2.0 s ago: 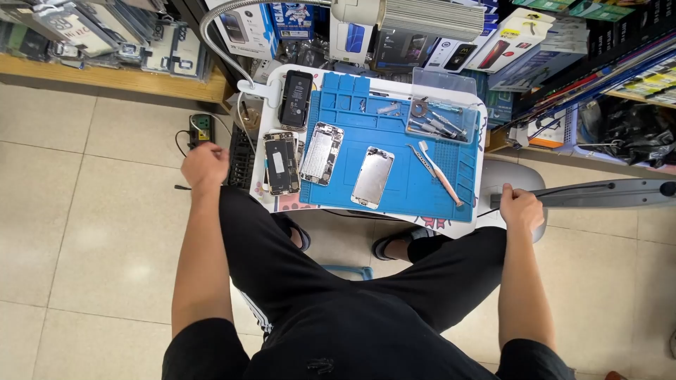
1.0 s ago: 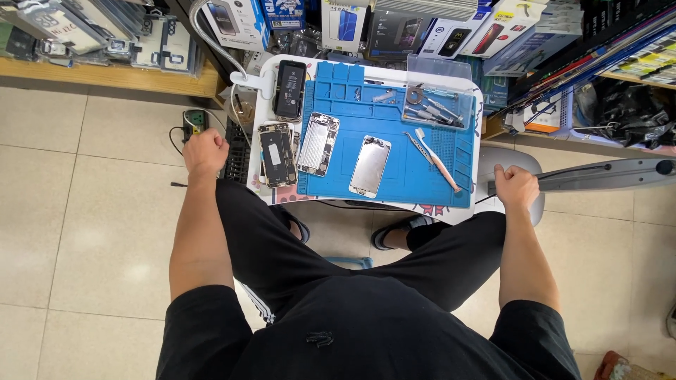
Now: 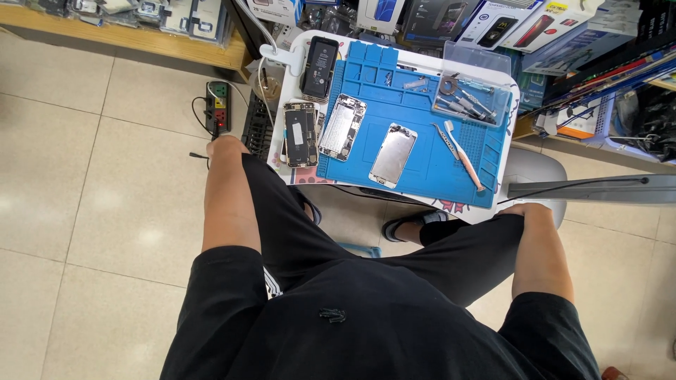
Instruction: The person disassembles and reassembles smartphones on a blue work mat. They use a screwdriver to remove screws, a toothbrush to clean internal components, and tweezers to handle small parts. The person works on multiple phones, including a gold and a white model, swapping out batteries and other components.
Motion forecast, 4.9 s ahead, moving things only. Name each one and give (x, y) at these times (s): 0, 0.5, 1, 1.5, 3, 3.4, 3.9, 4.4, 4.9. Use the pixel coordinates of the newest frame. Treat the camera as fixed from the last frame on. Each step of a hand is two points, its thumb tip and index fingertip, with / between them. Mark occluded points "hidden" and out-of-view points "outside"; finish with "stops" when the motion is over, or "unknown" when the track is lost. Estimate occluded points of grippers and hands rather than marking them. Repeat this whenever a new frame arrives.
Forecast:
black phone battery: (319, 69) (319, 69) (319, 69) (319, 69) (317, 64) (317, 65) (308, 68) (403, 137) (438, 114)
left hand: (243, 158)/(238, 152) (243, 106)/(244, 118) (257, 117)/(251, 126) (271, 129)/(267, 131) (324, 83)/(308, 63) (323, 89)/(304, 63) (321, 81)/(305, 62) (396, 161)/(397, 131) (350, 135)/(333, 102)
right hand: (494, 211)/(510, 212) (527, 160)/(533, 174) (556, 145)/(537, 157) (611, 170)/(595, 153) (518, 98)/(502, 103) (510, 98)/(492, 104) (467, 105)/(450, 114) (406, 134)/(404, 133) (441, 110)/(464, 92)

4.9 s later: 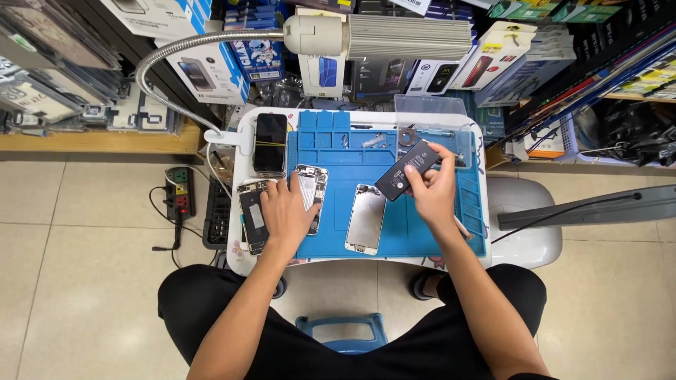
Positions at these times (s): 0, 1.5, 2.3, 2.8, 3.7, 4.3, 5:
black phone battery: (407, 171) (369, 199) (346, 210) (345, 216) (348, 222) stops
open white phone body: (309, 197) (350, 211) (349, 213) stops
left hand: (319, 206)/(294, 175) (346, 209)/(334, 179) (340, 200)/(344, 185) (340, 206)/(336, 190) (347, 213)/(344, 196) (355, 212)/(349, 187) (358, 212)/(353, 190)
right hand: (409, 168)/(428, 145) (372, 194)/(370, 172) (348, 203)/(346, 184) (344, 204)/(341, 189) (376, 293)/(374, 297) (364, 272)/(370, 272) (362, 295)/(374, 294)

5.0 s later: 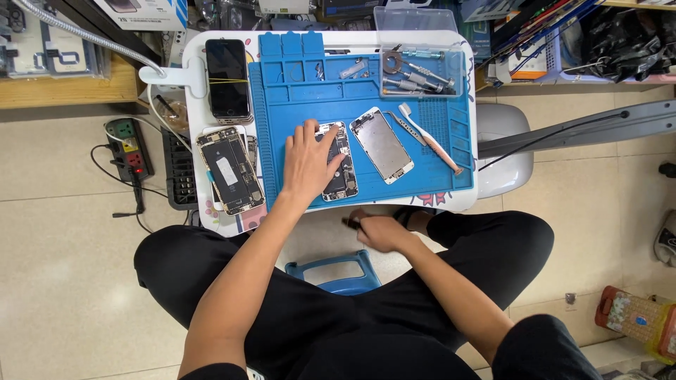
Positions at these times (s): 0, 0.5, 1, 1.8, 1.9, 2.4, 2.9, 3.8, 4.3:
small dark stick-shaped device: (352, 223) outside hidden hidden hidden hidden hidden hidden hidden
left hand: (342, 156)/(334, 132) (343, 154)/(333, 127) (342, 155)/(333, 128) (342, 155)/(333, 128) (341, 155)/(333, 128) (342, 155)/(332, 128) (343, 154)/(333, 128) (343, 163)/(334, 136) (337, 169)/(328, 140)
right hand: (351, 240)/(363, 237) outside outside outside outside outside outside (338, 201)/(341, 197) (334, 211)/(333, 195)

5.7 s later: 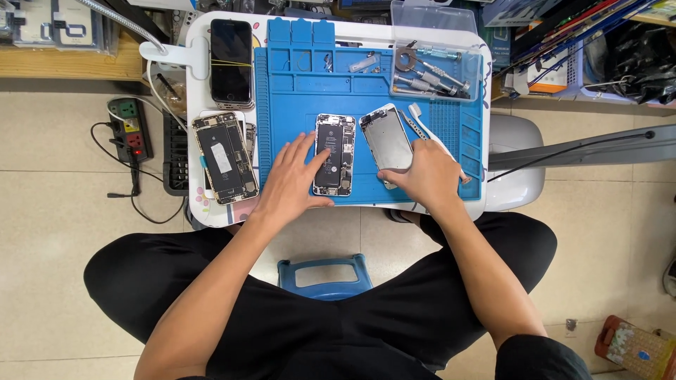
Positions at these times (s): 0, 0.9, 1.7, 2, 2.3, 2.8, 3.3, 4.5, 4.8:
white phone screen with silver back: (389, 144) (407, 125) (371, 87) (325, 74) (307, 105) (296, 119) (302, 120) stops
left hand: (333, 206)/(328, 153) (349, 200)/(340, 154) (356, 116)/(350, 123) (321, 109)/(317, 117) (304, 138)/(298, 132) (303, 150)/(275, 152) (310, 138)/(275, 154) (365, 171)/(361, 130) (363, 172)/(358, 127)
right hand: (381, 174)/(413, 152) (414, 115)/(418, 105) (413, 86)/(421, 58) (382, 120)/(377, 118) (383, 121)/(379, 119) (437, 108)/(439, 107) (419, 105)/(422, 108) (433, 53)/(429, 48) (413, 40)/(410, 36)

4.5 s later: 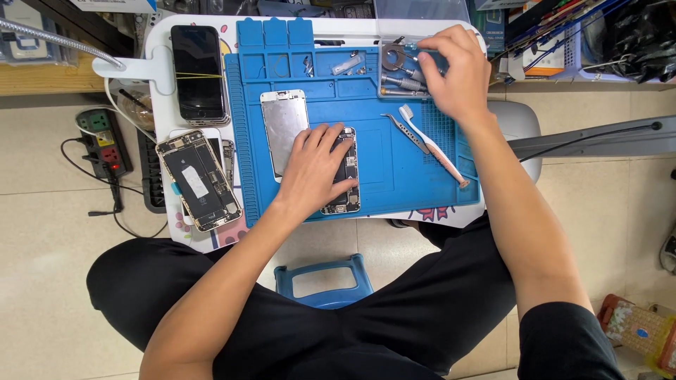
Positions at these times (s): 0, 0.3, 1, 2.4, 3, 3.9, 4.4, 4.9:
small black screwdriver: hidden hidden (382, 139) (361, 134) stops
right hand: (424, 53)/(420, 47) (401, 39)/(397, 34) (387, 137)/(383, 137) (365, 135)/(358, 133) (363, 135)/(356, 133) (363, 133)/(356, 129) stops

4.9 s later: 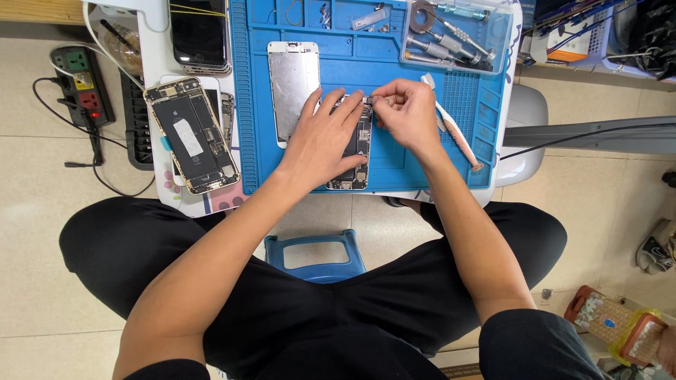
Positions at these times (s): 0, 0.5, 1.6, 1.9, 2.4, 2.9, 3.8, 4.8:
small black screwdriver: (375, 100) (376, 100) (376, 100) (381, 96) (391, 98) (393, 95) (378, 85) (378, 86)
right hand: (380, 103)/(372, 95) (380, 102)/(373, 96) (377, 102)/(373, 94) (381, 98)/(377, 91) (393, 99)/(386, 89) (392, 94)/(391, 86) (372, 88)/(374, 78) (372, 88)/(375, 79)

